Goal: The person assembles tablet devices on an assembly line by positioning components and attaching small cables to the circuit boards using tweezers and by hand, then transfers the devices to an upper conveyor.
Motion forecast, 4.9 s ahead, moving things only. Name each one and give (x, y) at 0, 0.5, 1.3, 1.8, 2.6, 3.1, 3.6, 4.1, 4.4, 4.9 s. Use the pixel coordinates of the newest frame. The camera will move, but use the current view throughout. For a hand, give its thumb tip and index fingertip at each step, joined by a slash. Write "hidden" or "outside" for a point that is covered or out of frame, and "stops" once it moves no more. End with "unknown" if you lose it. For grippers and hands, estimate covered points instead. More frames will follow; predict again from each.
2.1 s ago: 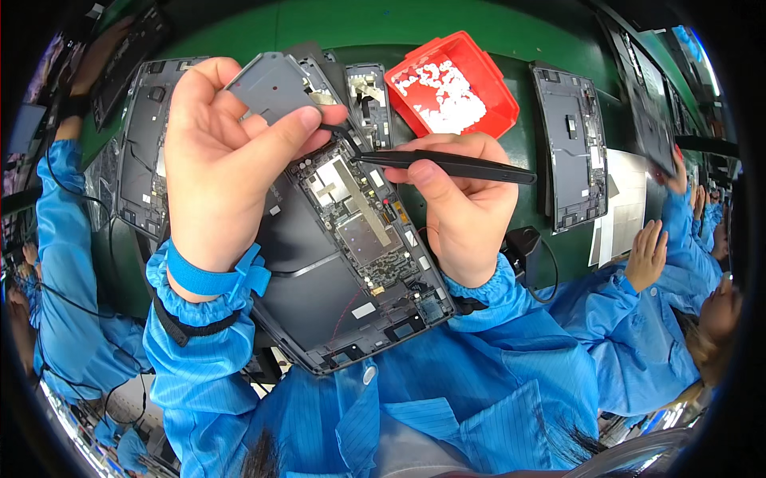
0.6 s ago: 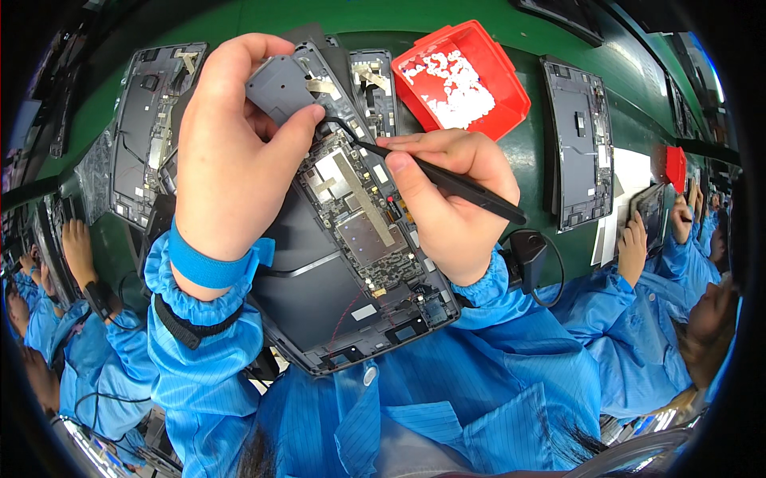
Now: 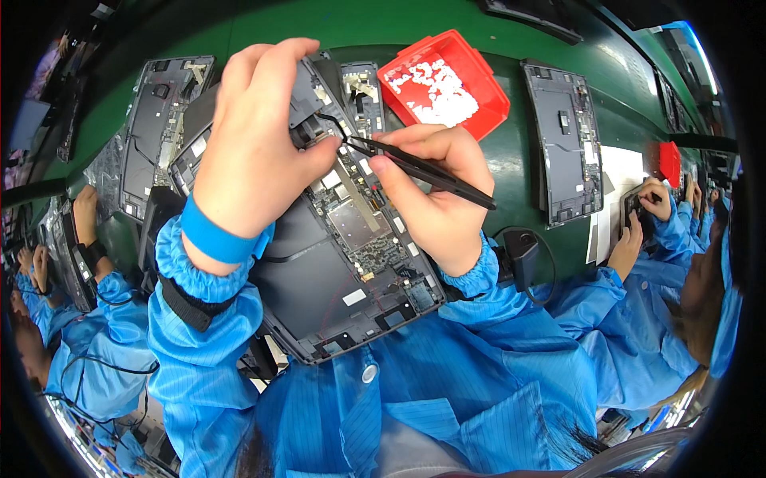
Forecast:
black tweezers: (421, 171) (419, 283) (551, 147) hidden hidden (391, 345) (457, 363) (423, 285) (413, 282) (513, 226)
open gray tablet chassis: (314, 225) (291, 243) outside outside (191, 44) stops
open gray tablet chassis: (534, 16) (534, 16) (534, 16) outside outside (310, 217) (305, 226) stops
small gray module with black cable: (305, 96) (301, 111) hidden hidden hidden hidden hidden hidden hidden hidden
left hand: (308, 135)/(307, 46) (249, 281)/(204, 241) (237, 5)/(232, 5) (224, 12)/(231, 9) (167, 193)/(172, 142) (194, 174)/(202, 148) (351, 241)/(370, 229) (371, 269)/(374, 266) (377, 271)/(378, 259) (364, 275)/(373, 271)
right hand: (385, 163)/(408, 155) (404, 266)/(395, 248) (546, 106)/(540, 80) (539, 8)/(542, 18) (573, 7)/(570, 14) (356, 339)/(355, 340) (406, 370)/(401, 368) (395, 267)/(400, 266) (397, 262)/(406, 264) (468, 224)/(477, 205)

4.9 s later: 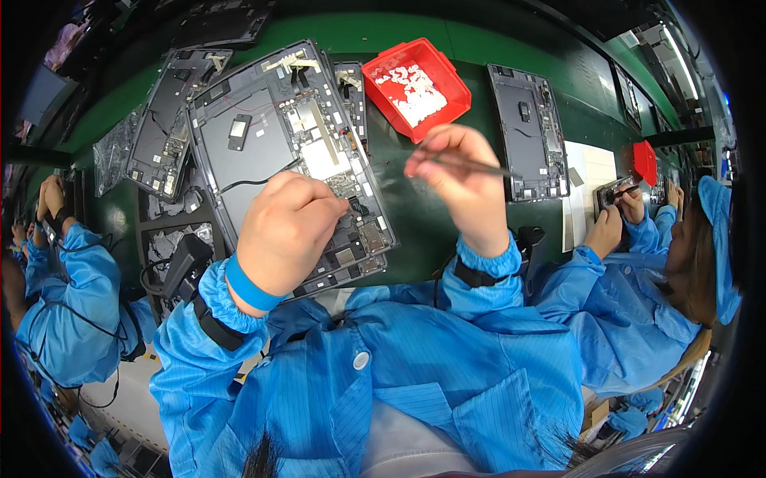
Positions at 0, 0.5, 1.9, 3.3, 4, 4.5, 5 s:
black tweezers: (464, 164) (414, 221) (465, 201) (360, 132) (382, 107) stops
left hand: (332, 215)/(340, 206) (328, 225)/(332, 215) (223, 233)/(238, 207) (279, 52)/(287, 39) (280, 55)/(286, 46) (281, 75)/(294, 59) (281, 73)/(294, 64)
right hand: (423, 163)/(431, 148) (376, 230)/(389, 212) (437, 195)/(455, 188) (331, 123)/(344, 111) (354, 102)/(365, 99) (341, 106)/(361, 106) (340, 105)/(360, 106)

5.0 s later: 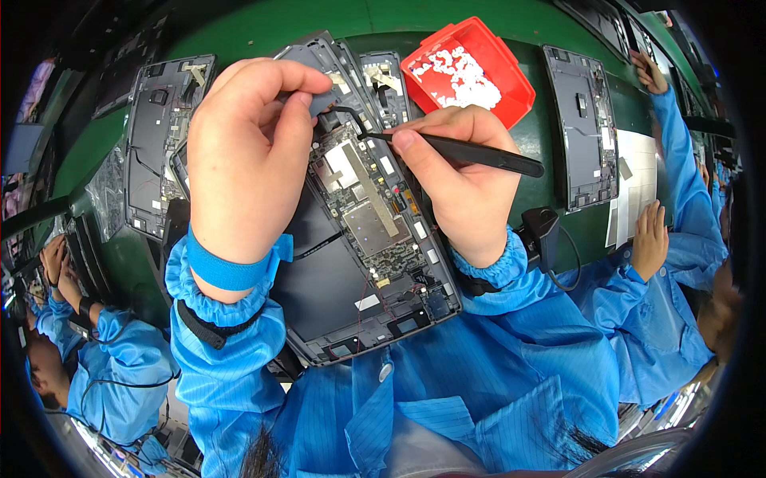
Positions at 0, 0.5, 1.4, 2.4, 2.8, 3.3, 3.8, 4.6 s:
black tweezers: (455, 151) (453, 155) (435, 173) (536, 221) (530, 203) (509, 238) (522, 298) (424, 314)
open gray tablet chassis: (326, 221) (326, 221) (326, 221) outside (207, 10) stops
open gray tablet chassis: (162, 141) (162, 141) (162, 141) (162, 141) (162, 141) (168, 163) (211, 221) (297, 225)
left hand: (297, 98)/(315, 82) (295, 100)/(311, 83) (319, 125)/(310, 71) (158, 14)/(168, 26) (145, 42)/(138, 41) (137, 146)/(129, 157) (132, 224)/(141, 201) (355, 289)/(359, 288)
right hand: (394, 140)/(422, 140) (395, 141)/(422, 145) (388, 159)/(413, 157) (512, 180)/(552, 160) (506, 181)/(531, 157) (482, 212)/(503, 185) (499, 266)/(513, 239) (394, 287)/(400, 286)

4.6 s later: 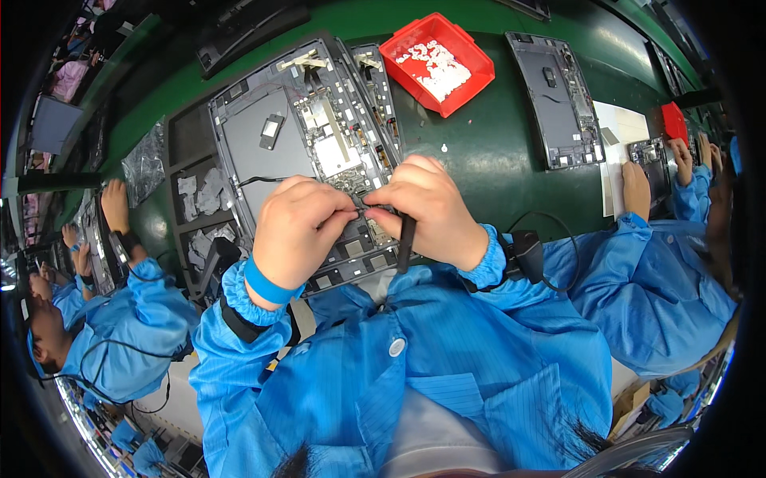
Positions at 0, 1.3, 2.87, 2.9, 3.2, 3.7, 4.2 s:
black tweezers: (406, 239) (463, 193) (413, 256) (416, 251) (452, 221) (453, 219) (437, 184)
left hand: (342, 215)/(344, 205) (338, 220)/(343, 208) (351, 255)/(357, 239) (354, 255)/(359, 239) (354, 270)/(359, 246) (374, 265)/(374, 237) (218, 199)/(210, 179)
right hand: (377, 212)/(380, 205) (417, 194)/(427, 168) (385, 245)/(397, 231) (386, 245)/(398, 229) (415, 225)/(442, 204) (429, 222)/(453, 205) (413, 191)/(432, 169)

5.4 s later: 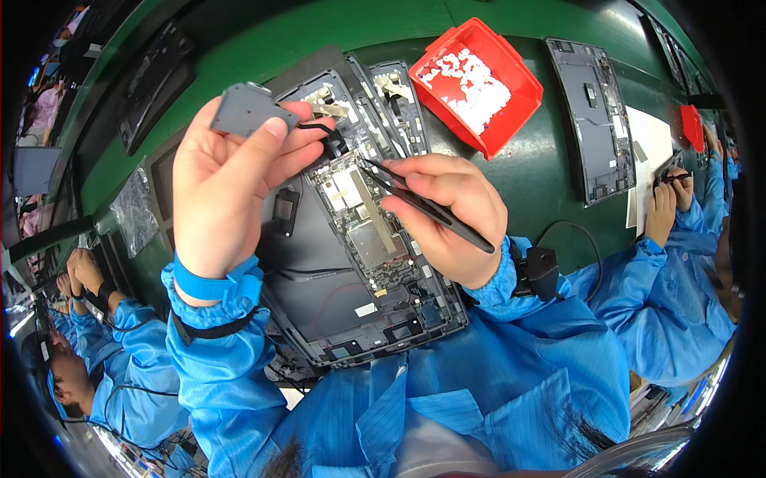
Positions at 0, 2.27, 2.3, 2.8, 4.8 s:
black tweezers: (429, 206) (453, 174) (452, 175) (440, 203) hidden
open gray tablet chassis: (335, 233) (335, 233) (335, 233) (335, 233) (208, 70)
small gray module with black cable: (253, 111) (300, 113) (300, 114) (298, 115) hidden
left hand: (274, 120)/(285, 100) (321, 132)/(298, 101) (321, 131)/(298, 101) (316, 134)/(290, 100) (214, 108)/(197, 110)
right hand: (387, 203)/(411, 187) (410, 164)/(436, 167) (410, 163)/(437, 167) (395, 185)/(428, 190) outside

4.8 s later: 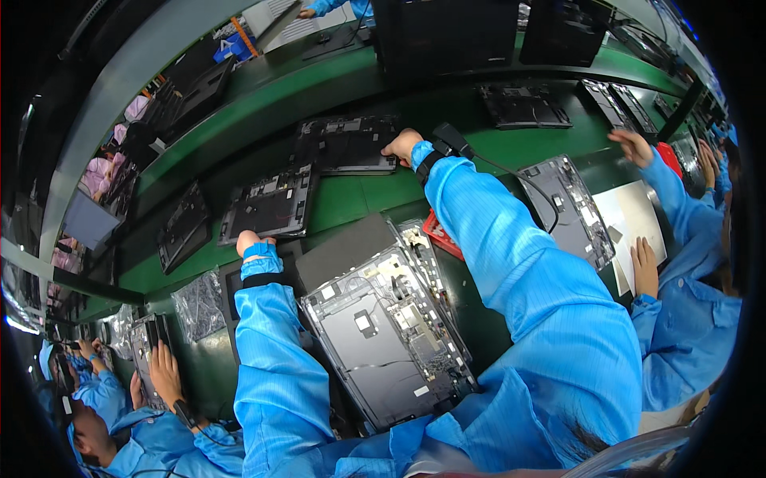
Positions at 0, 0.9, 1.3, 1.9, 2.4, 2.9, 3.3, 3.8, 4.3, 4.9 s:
black tweezers: hidden hidden (444, 412) (481, 351) (482, 362) (523, 261) (499, 350) (498, 360) (502, 363) (516, 367)
open gray tablet chassis: (268, 206) (255, 235) stops
open gray tablet chassis: (347, 143) (388, 185) (392, 336) (388, 328) stops
left hand: (270, 238)/(255, 236) (242, 199)/(263, 192) (299, 287)/(296, 264) (440, 361)/(440, 355) (448, 363)/(450, 356) (434, 371)/(442, 364) (433, 377)/(441, 371) (447, 396)/(452, 378) (460, 395)/(463, 391) (453, 399)/(459, 388)
right hand: (380, 154)/(394, 151) (453, 222)/(451, 216) (417, 419)/(408, 424) (466, 350)/(469, 341) (467, 352)/(468, 352) (498, 262)/(500, 261) (477, 367)/(485, 349) (476, 368)/(486, 357) (478, 370)/(490, 360) (490, 375)/(513, 362)

